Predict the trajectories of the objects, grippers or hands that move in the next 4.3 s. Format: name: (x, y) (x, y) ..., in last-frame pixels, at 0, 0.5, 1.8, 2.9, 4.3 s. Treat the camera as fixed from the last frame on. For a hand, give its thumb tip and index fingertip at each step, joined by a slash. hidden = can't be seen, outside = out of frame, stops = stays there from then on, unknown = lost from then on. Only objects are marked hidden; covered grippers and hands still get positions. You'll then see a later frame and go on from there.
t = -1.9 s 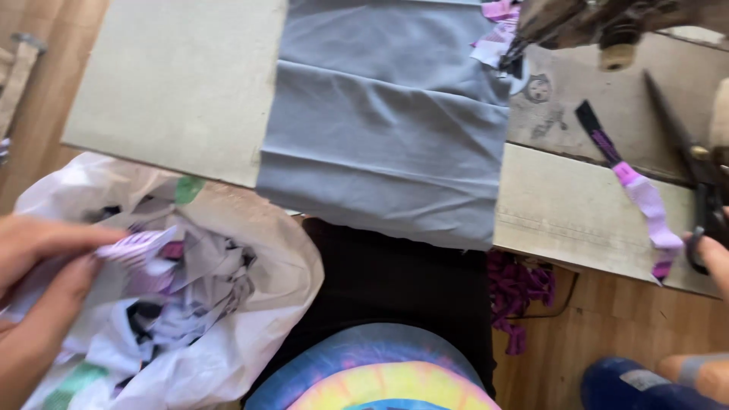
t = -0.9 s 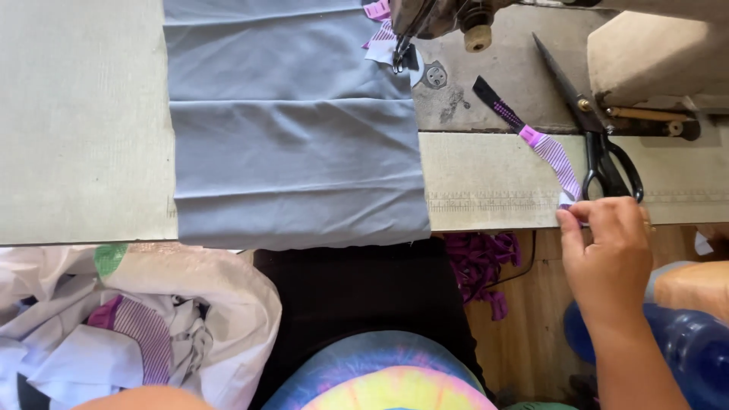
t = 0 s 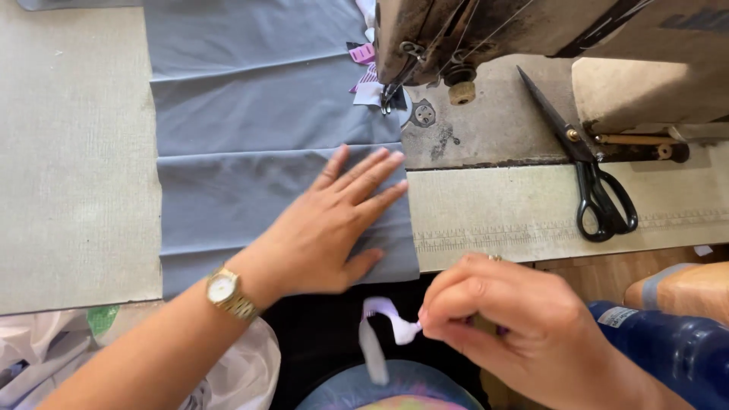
purple striped fabric strip with black end: (385, 310) (388, 250) (373, 144) (358, 126) (290, 112)
left hand: (383, 263)/(417, 189) (379, 253)/(379, 252) (364, 140)/(357, 137) (356, 114)/(369, 111) (363, 155)/(379, 114)
right hand: (430, 324)/(430, 325) (439, 254)/(448, 234) (409, 129)/(419, 115) (401, 113)/(407, 102) (387, 186)/(397, 131)

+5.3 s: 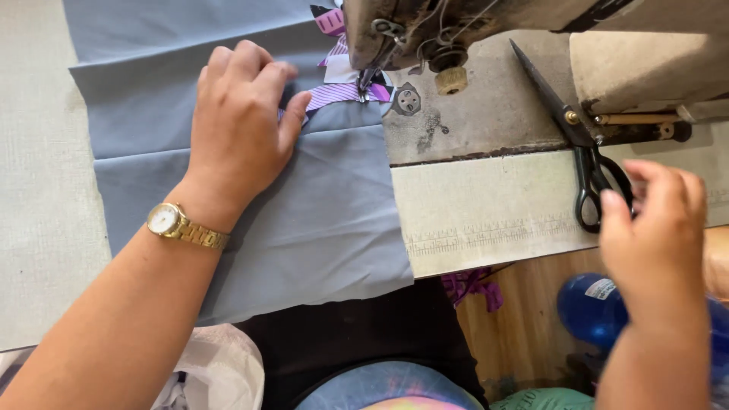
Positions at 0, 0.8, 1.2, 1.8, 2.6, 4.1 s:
black tailor scissors: (578, 131) (428, 236) (388, 204) (442, 212) (547, 127) (547, 127)
purple striped fabric strip with black end: (316, 98) (287, 109) (315, 99) (282, 110) (359, 191) (348, 113)
left hand: (309, 102)/(295, 77) (307, 102)/(298, 103) (304, 99)/(286, 115) (296, 99)/(284, 107) (375, 205)/(369, 179) (352, 156)/(357, 115)
right hand: (604, 197)/(617, 168) (516, 303)/(453, 288) (452, 258)/(417, 269) (458, 274)/(466, 262) (500, 213)/(507, 167) (382, 174)/(386, 133)

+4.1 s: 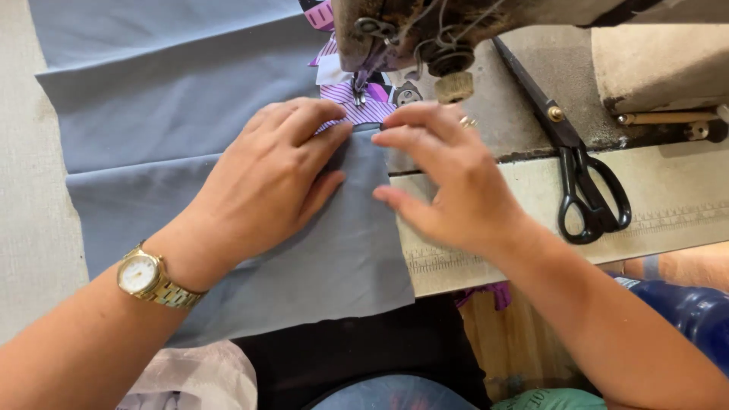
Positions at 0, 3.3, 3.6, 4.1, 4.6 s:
black tailor scissors: (562, 130) (562, 130) (562, 130) (439, 241) (381, 192)
purple striped fabric strip with black end: (339, 117) (286, 136) (285, 125) (292, 108) (262, 109)
gray fabric panel: (222, 142) (220, 115) stops
right hand: (377, 184)/(381, 141) (682, 319)/outside (577, 228)/(594, 185) (553, 309)/(473, 280) (454, 249)/(411, 256)

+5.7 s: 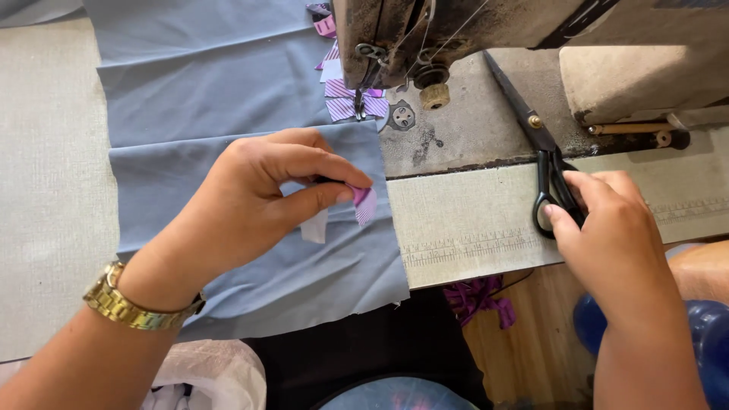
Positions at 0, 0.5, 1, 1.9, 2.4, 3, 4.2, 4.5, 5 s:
purple striped fabric strip with black end: (347, 191) (359, 200) (343, 144) (332, 123) (350, 118) (350, 118) (349, 114) (350, 115) (320, 108)
left hand: (352, 193)/(369, 188) (359, 209)/(371, 185) (305, 138)/(315, 128) (297, 123)/(315, 119) (345, 168)/(357, 118) (340, 168)/(355, 115) (338, 164)/(352, 112) (336, 161)/(351, 108) (306, 115)/(307, 90)
right hand: (551, 207)/(564, 170) (392, 219)/(393, 208) (392, 151)/(400, 145) (379, 113)/(382, 105) (387, 155)/(369, 120) (387, 160)/(381, 109) (387, 160)/(378, 115) (387, 160)/(376, 110) (512, 184)/(521, 148)

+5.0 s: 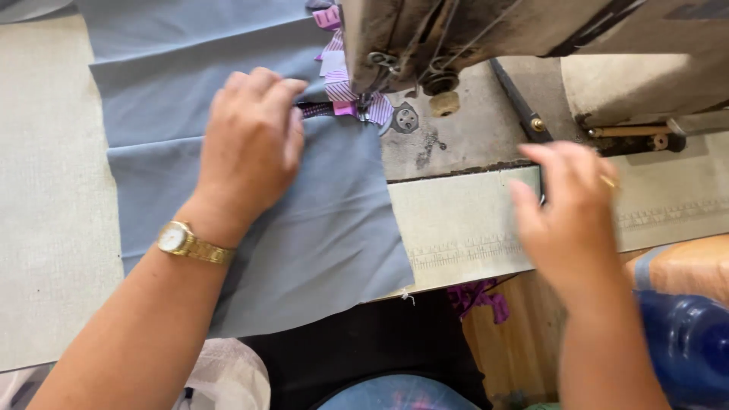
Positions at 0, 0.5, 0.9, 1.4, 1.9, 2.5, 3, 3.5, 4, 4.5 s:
black tailor scissors: (539, 133) (517, 176) (436, 236) (388, 209) (410, 217) (528, 151) stops
purple striped fabric strip with black end: (319, 109) (300, 105) (296, 110) (303, 110) (282, 113) (301, 154) (362, 153) (365, 125) stops
left hand: (304, 117)/(306, 91) (262, 102)/(256, 108) (284, 123)/(264, 122) (292, 109)/(273, 120) (281, 117)/(263, 126) (299, 161)/(315, 148) (371, 166)/(378, 150) (344, 128)/(348, 117) (356, 158)/(357, 130) (352, 161)/(358, 125)
right hand: (511, 187)/(520, 150) (549, 252)/(530, 236) (534, 300)/(459, 287) (463, 265)/(419, 268) (452, 283)/(447, 283) (539, 225)/(546, 189) (413, 222)/(404, 188) (382, 109)/(394, 100) (368, 173)/(368, 140) (371, 176)/(371, 154)

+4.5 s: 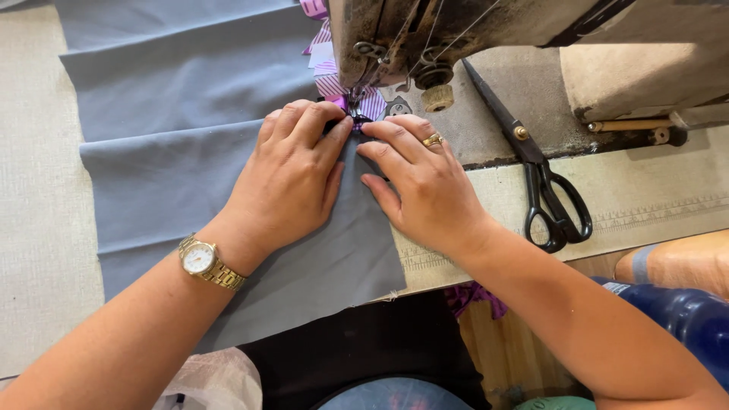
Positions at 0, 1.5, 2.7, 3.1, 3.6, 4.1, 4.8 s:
purple striped fabric strip with black end: (355, 123) (355, 117) (341, 104) stops
gray fabric panel: (222, 125) (225, 122) (250, 125) (254, 136) (214, 113) stops
purple striped and white fabric scrap: hidden hidden hidden hidden hidden (148, 402) outside
left hand: (343, 157)/(349, 119) (336, 158)/(350, 117) (316, 37)/outside (373, 20)/outside (207, 150)/(204, 146) outside/(141, 363) outside
right hand: (363, 173)/(362, 150) (365, 174)/(378, 116) (371, 163)/(389, 125) (376, 170)/(390, 127) (386, 154)/(394, 122) outside outside

